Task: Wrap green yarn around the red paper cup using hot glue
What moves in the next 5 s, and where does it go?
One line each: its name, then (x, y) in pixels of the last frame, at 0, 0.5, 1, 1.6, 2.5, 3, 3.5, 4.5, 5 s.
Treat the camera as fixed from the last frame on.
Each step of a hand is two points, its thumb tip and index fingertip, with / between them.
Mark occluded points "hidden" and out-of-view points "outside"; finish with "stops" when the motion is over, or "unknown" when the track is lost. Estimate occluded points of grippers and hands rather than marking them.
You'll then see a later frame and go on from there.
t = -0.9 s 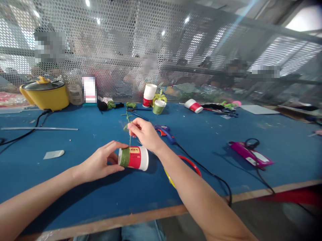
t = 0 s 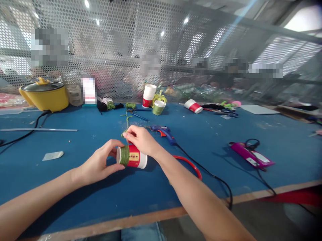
red and white paper cup wrapped in green yarn: (132, 157) (133, 158) (133, 160) (132, 158) (133, 160) (134, 162) (133, 161) (128, 151) (124, 147)
blue hot glue gun: (163, 131) (163, 131) (163, 131) (163, 131) (163, 131) (163, 131) (163, 131) (158, 121) (149, 139)
green yarn strand: (126, 131) (126, 131) (125, 131) (126, 132) (120, 135) (117, 121) (121, 116) stops
left hand: (123, 165)/(124, 148) (122, 165)/(126, 151) (119, 164)/(133, 155) (117, 163)/(127, 148) (119, 161)/(127, 158) (119, 163)/(129, 158) (119, 164)/(128, 157) (117, 158)/(122, 147) (114, 153)/(118, 139)
right hand: (123, 133)/(128, 139) (122, 138)/(126, 142) (122, 138)/(127, 142) (125, 136)/(127, 143) (123, 130)/(121, 144) (112, 107)/(112, 115) (128, 104)/(130, 109) (158, 130)/(158, 130) (144, 147)/(145, 149)

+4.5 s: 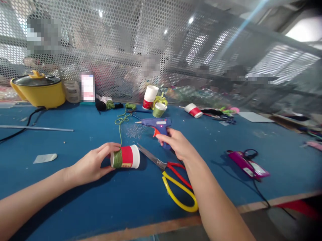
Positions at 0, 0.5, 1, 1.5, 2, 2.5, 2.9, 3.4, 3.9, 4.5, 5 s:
red and white paper cup wrapped in green yarn: (126, 157) (122, 152) (121, 151) (122, 154) (123, 156) (127, 158) (127, 159) (125, 156) stops
blue hot glue gun: (158, 125) (148, 145) (149, 149) (150, 150) (153, 151) (152, 149) (152, 149) (153, 151) stops
left hand: (113, 164)/(120, 152) (111, 158)/(116, 143) (112, 158)/(117, 142) (112, 157)/(119, 146) (112, 156)/(120, 149) (111, 158)/(122, 153) (108, 159)/(123, 154) (112, 158)/(121, 149) (115, 162)/(120, 146) stops
right hand: (157, 135)/(157, 135) (143, 153)/(143, 156) (143, 156)/(145, 160) (144, 156)/(148, 160) (147, 157)/(148, 161) (147, 156)/(148, 160) (148, 156)/(148, 160) (147, 158)/(151, 161) (147, 159)/(153, 162) stops

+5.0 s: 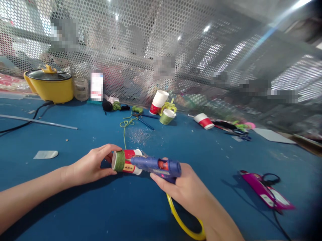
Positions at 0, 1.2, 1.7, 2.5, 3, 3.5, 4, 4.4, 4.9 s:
red and white paper cup wrapped in green yarn: (127, 162) (127, 159) (130, 168) (131, 173) (131, 173) (132, 176) stops
blue hot glue gun: (159, 167) (163, 136) (168, 148) stops
green yarn strand: (126, 124) (126, 124) (126, 124) (134, 140) (137, 137) (133, 134) (130, 138) stops
left hand: (116, 169)/(122, 152) (112, 162)/(122, 153) (111, 166)/(126, 166) (116, 174)/(127, 163) (120, 177)/(125, 162) (119, 182)/(126, 166) (118, 188)/(127, 173) (117, 184)/(127, 175) (118, 183)/(129, 165)
right hand: (152, 172)/(157, 176) (159, 135)/(162, 145) (125, 138)/(124, 158) (134, 137)/(137, 143) (136, 135)/(140, 142) (131, 135)/(137, 144) (125, 145)/(133, 153) (123, 150)/(131, 158) (123, 152)/(131, 159)

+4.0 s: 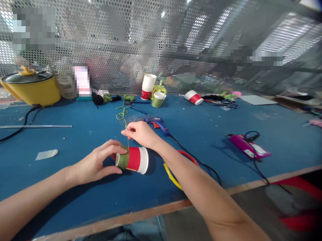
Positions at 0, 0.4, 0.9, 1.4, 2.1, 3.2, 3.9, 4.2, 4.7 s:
red and white paper cup wrapped in green yarn: (133, 159) (133, 158) (133, 158) (132, 156) (132, 159) (113, 124) (115, 126) (119, 135) (126, 149)
green yarn strand: (125, 125) (125, 126) (125, 125) (125, 124) (123, 124) (124, 134) (118, 117) stops
left hand: (121, 168)/(126, 154) (119, 165)/(127, 157) (121, 165)/(127, 147) (124, 164)/(127, 145) (120, 162)/(130, 149) (106, 127)/(112, 130) (110, 132)/(115, 133) (115, 147)/(113, 129) (117, 154)/(123, 139)
right hand: (122, 132)/(129, 138) (120, 137)/(128, 142) (121, 139)/(129, 143) (121, 137)/(129, 141) (120, 136)/(127, 141) (132, 114)/(132, 124) (115, 137)/(113, 136) (151, 102)/(149, 113) (158, 127)/(160, 129)

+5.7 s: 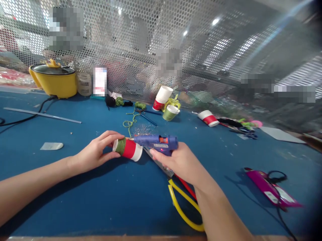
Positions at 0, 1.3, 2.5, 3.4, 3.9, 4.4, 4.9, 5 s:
blue hot glue gun: (159, 143) (154, 150) (157, 148) (157, 145) (158, 147) (158, 145) (159, 147) (159, 149)
left hand: (119, 152)/(125, 138) (119, 150)/(123, 136) (119, 153)/(124, 139) (118, 153)/(125, 143) (117, 152)/(125, 143) (117, 152)/(126, 146) (117, 152)/(126, 144) (117, 152)/(125, 142)

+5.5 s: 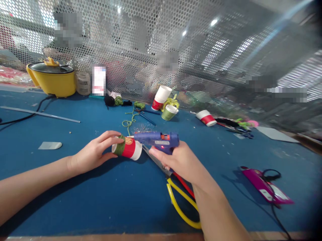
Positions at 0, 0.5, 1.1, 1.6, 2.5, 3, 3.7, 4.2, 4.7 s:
red and white paper cup wrapped in green yarn: (128, 147) (128, 149) (133, 156) (132, 156) (135, 167) stops
blue hot glue gun: (160, 141) (162, 131) (167, 139) stops
green yarn strand: (128, 124) (128, 124) (128, 124) (138, 132) (133, 133) stops
left hand: (116, 150)/(124, 142) (115, 151)/(124, 143) (118, 160)/(131, 158) (121, 160)/(128, 143) (121, 171)/(130, 157) (120, 167)/(129, 158) (123, 172)/(130, 156) (122, 170)/(128, 157) (121, 172)/(131, 153)
right hand: (151, 149)/(155, 155) (161, 131)/(163, 140) (124, 133)/(127, 151) (137, 127)/(140, 133) (131, 132)/(136, 140) (126, 137)/(133, 145) (126, 139)/(132, 146) stops

